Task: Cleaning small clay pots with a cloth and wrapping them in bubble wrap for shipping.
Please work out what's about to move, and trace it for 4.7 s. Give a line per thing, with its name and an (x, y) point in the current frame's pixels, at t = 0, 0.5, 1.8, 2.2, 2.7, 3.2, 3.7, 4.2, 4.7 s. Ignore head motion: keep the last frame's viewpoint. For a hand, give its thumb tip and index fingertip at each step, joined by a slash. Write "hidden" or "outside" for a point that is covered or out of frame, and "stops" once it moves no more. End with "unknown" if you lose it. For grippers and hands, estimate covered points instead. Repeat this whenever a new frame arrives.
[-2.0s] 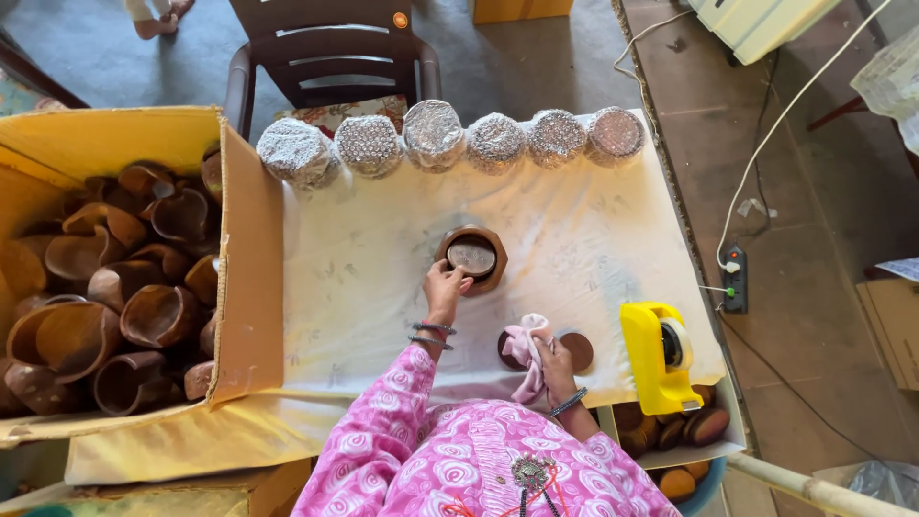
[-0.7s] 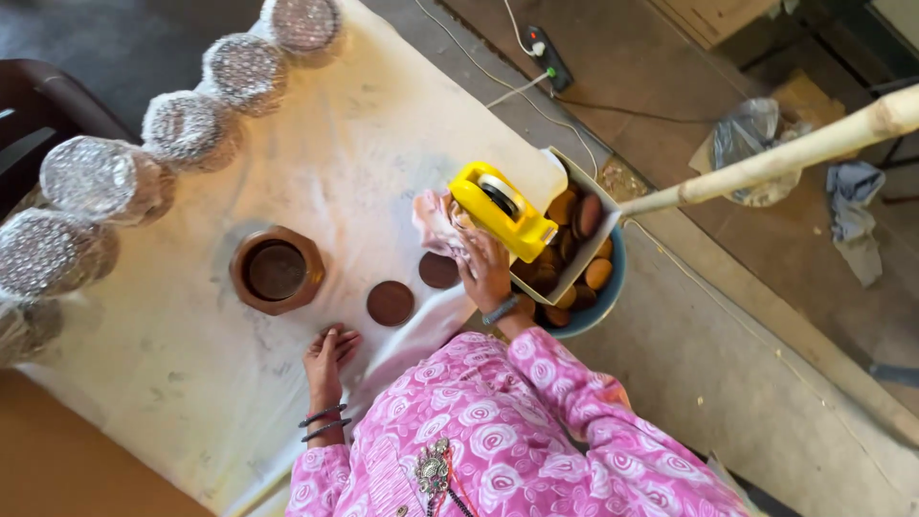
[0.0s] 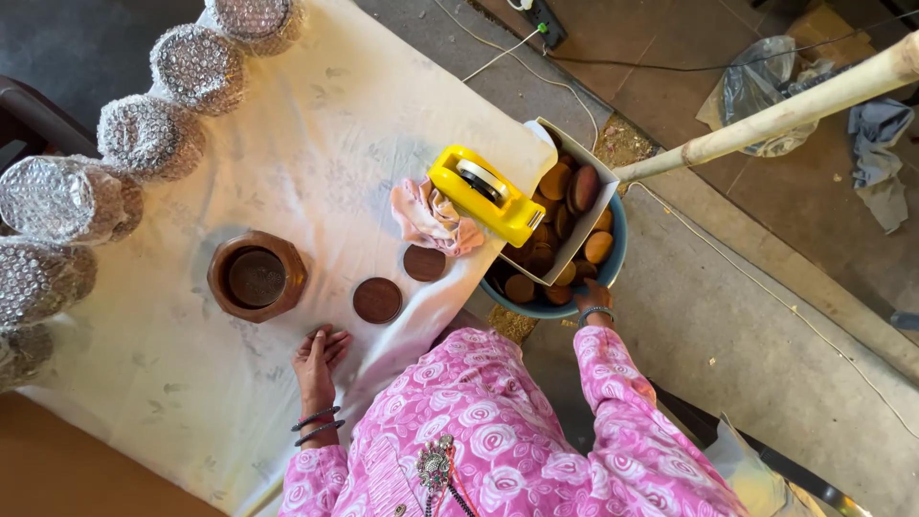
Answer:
white cardboard box of brown lids: (557, 204) (557, 204) (578, 260) (575, 259) (531, 239) (539, 245) stops
reddish-brown round lid: hidden hidden hidden hidden hidden hidden hidden (575, 247) (445, 343)
left hand: (320, 332)/(329, 327) (312, 329)/(322, 324) (313, 324)/(322, 320) (314, 324)/(324, 320) (312, 327)/(321, 324) (316, 336)/(325, 332) (317, 340)/(327, 339) (363, 308)/(377, 308) (438, 333)/(449, 324)
right hand: (578, 291)/(586, 277) (583, 246)/(579, 252) (599, 323)/(601, 315) (597, 326)/(605, 321) (534, 300)/(540, 298) (583, 190)/(590, 179) (576, 197)/(586, 196) (590, 247)/(588, 240) (530, 268)/(527, 272)

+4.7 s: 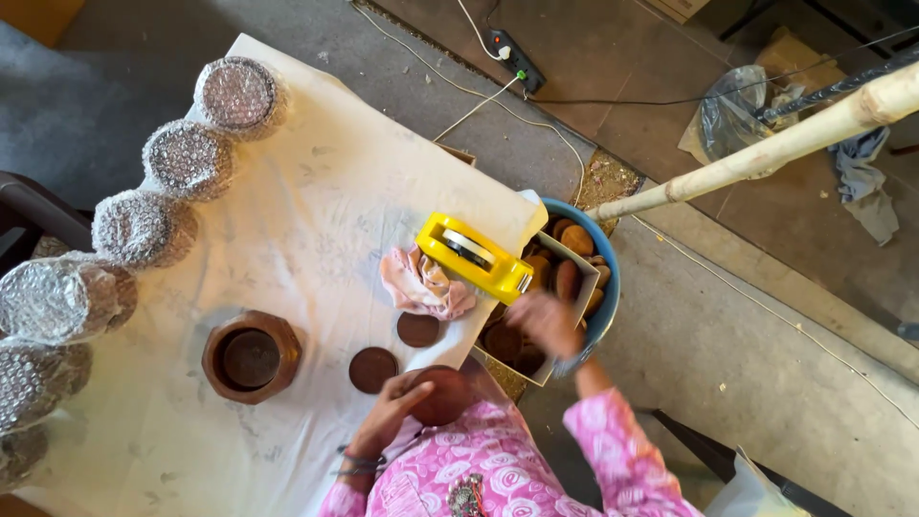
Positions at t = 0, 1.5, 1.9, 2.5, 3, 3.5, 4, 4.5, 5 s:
white cardboard box of brown lids: (534, 309) (534, 309) (534, 309) (536, 296) (553, 274) (568, 261) stops
reddish-brown round lid: (438, 395) (377, 361) (381, 366) (360, 370) (359, 372) (359, 369) (344, 381) (362, 343) (405, 274)
carved brown round lid: hidden (483, 341) (368, 382) (348, 383) (347, 386) (348, 383) (336, 397) (357, 358) (433, 267)
left hand: (430, 386)/(442, 375) (338, 361)/(364, 345) (354, 374)/(360, 361) (333, 375)/(340, 366) (332, 379)/(339, 369) (331, 379)/(337, 367) (316, 396)/(322, 381) (338, 357)/(346, 338) (397, 282)/(375, 268)
right hand: (517, 315)/(515, 319) (488, 336)/(485, 316) (465, 321)/(468, 314) (579, 327)/(586, 329) (595, 275)/(605, 255) (515, 337)/(512, 322) (523, 325)/(526, 319) (488, 339)/(491, 341) (454, 297)/(450, 287)

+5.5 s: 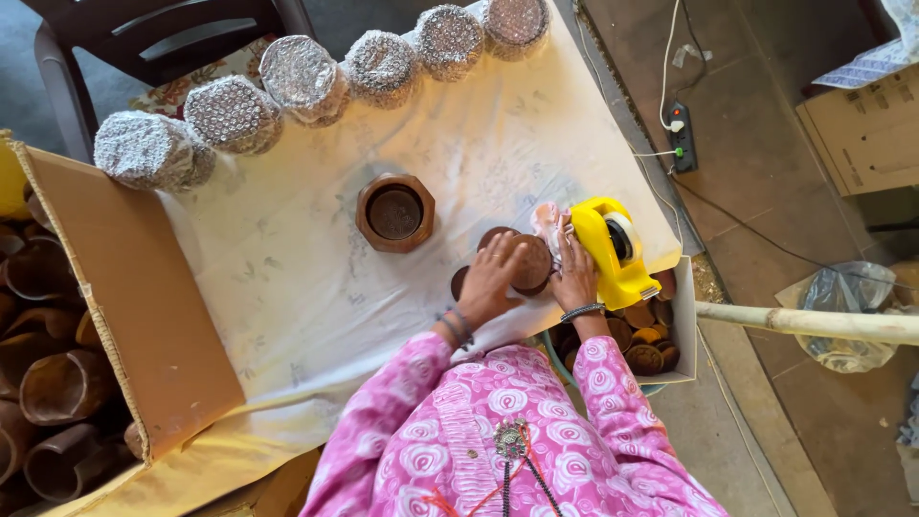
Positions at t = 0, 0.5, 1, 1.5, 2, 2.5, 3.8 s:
pink cloth: (551, 230) (562, 253) (362, 283) (272, 308) (292, 265) (307, 299) (301, 337)
carved brown round lid: (527, 264) (529, 263) (429, 262) (305, 262) (310, 276) (310, 283) (281, 278)
left hand: (520, 305)/(523, 243) (545, 297)/(530, 233) (366, 248)/(403, 230) (274, 268)/(303, 235) (280, 267)/(302, 251) (265, 267)/(269, 247) (242, 278)/(269, 249)
right hand: (557, 270)/(560, 227) (567, 266)/(579, 230) (389, 290)/(380, 266) (321, 304)/(303, 283) (321, 237)/(323, 236) (336, 267)/(328, 261) (332, 334)/(320, 316)

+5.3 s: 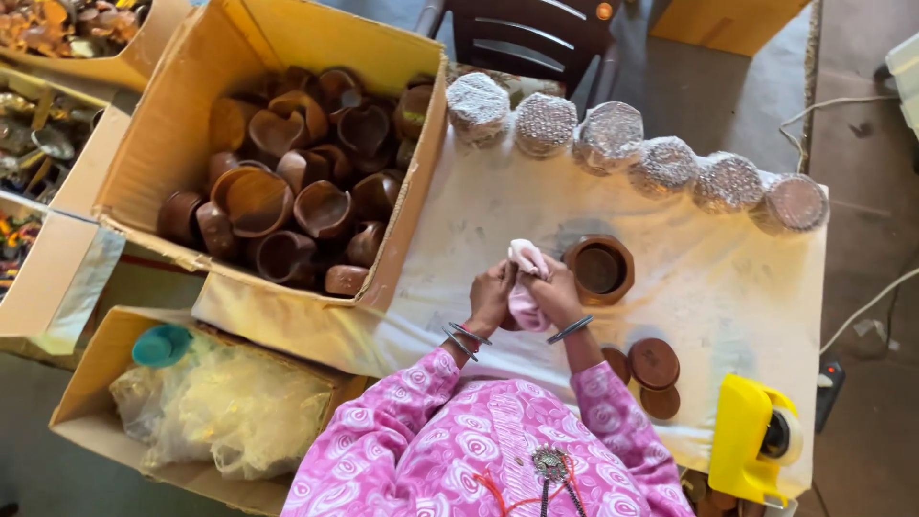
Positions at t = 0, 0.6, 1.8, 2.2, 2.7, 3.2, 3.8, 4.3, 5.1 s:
pink cloth: (527, 284) (536, 268) (531, 320) (518, 342) stops
carved brown round lid: (510, 302) (514, 288) (500, 275) (509, 274) (610, 277) (602, 268) stops
brown disc with dark mark: (655, 362) (655, 362) (655, 362) (655, 362) (655, 362) (655, 362) (655, 362) (667, 355) (713, 362)
left hand: (517, 263)/(516, 270) (508, 252)/(542, 249) (477, 251)/(490, 258) (488, 268)/(492, 267) (506, 286)/(511, 285) (504, 290)/(511, 293) (515, 300)/(521, 305) (524, 301)/(531, 307) (522, 299)/(529, 304)
right hand: (526, 273)/(526, 255) (538, 261)/(551, 244) (531, 310)/(531, 309) (550, 296)/(549, 289) (621, 288)/(621, 288) (616, 281)/(621, 277) (686, 373)/(685, 372) (632, 370)/(679, 341) (681, 375)/(705, 369)

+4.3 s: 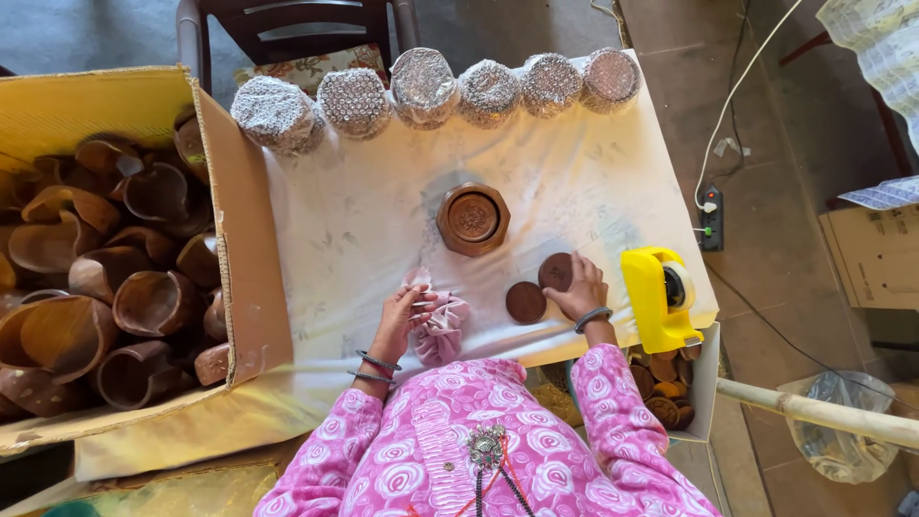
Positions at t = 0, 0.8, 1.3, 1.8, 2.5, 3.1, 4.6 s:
pink cloth: (438, 322) (438, 322) (438, 322) (438, 322) (437, 325) (390, 286) (400, 266)
reddish-brown round lid: (561, 276) (561, 276) (556, 274) (546, 278) (373, 291) hidden (377, 288)
brown disc with dark mark: (561, 273) (601, 258) (597, 275) stops
left hand: (417, 288)/(427, 288) (414, 286)/(424, 286) (415, 286)/(426, 287) (415, 286)/(426, 285) (330, 274)/(374, 250) (348, 266)/(392, 243) (352, 270)/(388, 245)
right hand: (545, 296)/(572, 250) (588, 278)/(604, 262) (565, 279)/(582, 276) (554, 271)/(579, 259) (417, 335)/(411, 301) (366, 296)/(361, 278) (389, 265)/(385, 238)

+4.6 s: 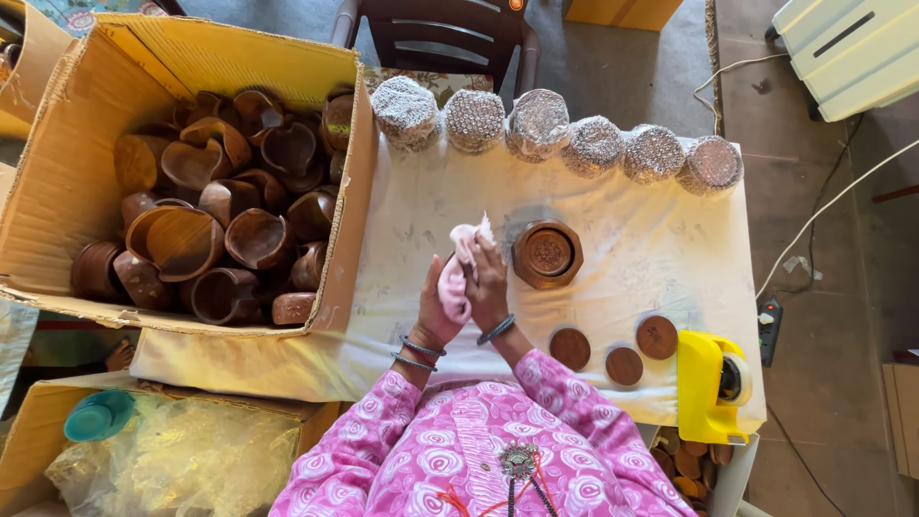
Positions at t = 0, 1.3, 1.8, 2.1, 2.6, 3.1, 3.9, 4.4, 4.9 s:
pink cloth: (461, 270) (460, 267) (461, 269) (455, 289) (469, 287) (464, 283) (467, 268) (459, 306) (474, 269)
left hand: (435, 257)/(472, 245) (422, 259)/(464, 249) (439, 263)/(467, 247) (439, 260)/(471, 243) (431, 252)/(450, 235) (434, 252)/(477, 250) (448, 262)/(479, 247) (437, 254)/(469, 259) (443, 262)/(471, 245)
right hand: (466, 263)/(470, 238) (464, 268)/(461, 242) (465, 269)/(467, 243) (453, 294)/(450, 267) (483, 267)/(484, 261) (473, 288)/(477, 261) (466, 262)/(475, 242) (470, 300)/(472, 281) (474, 261)/(483, 237)

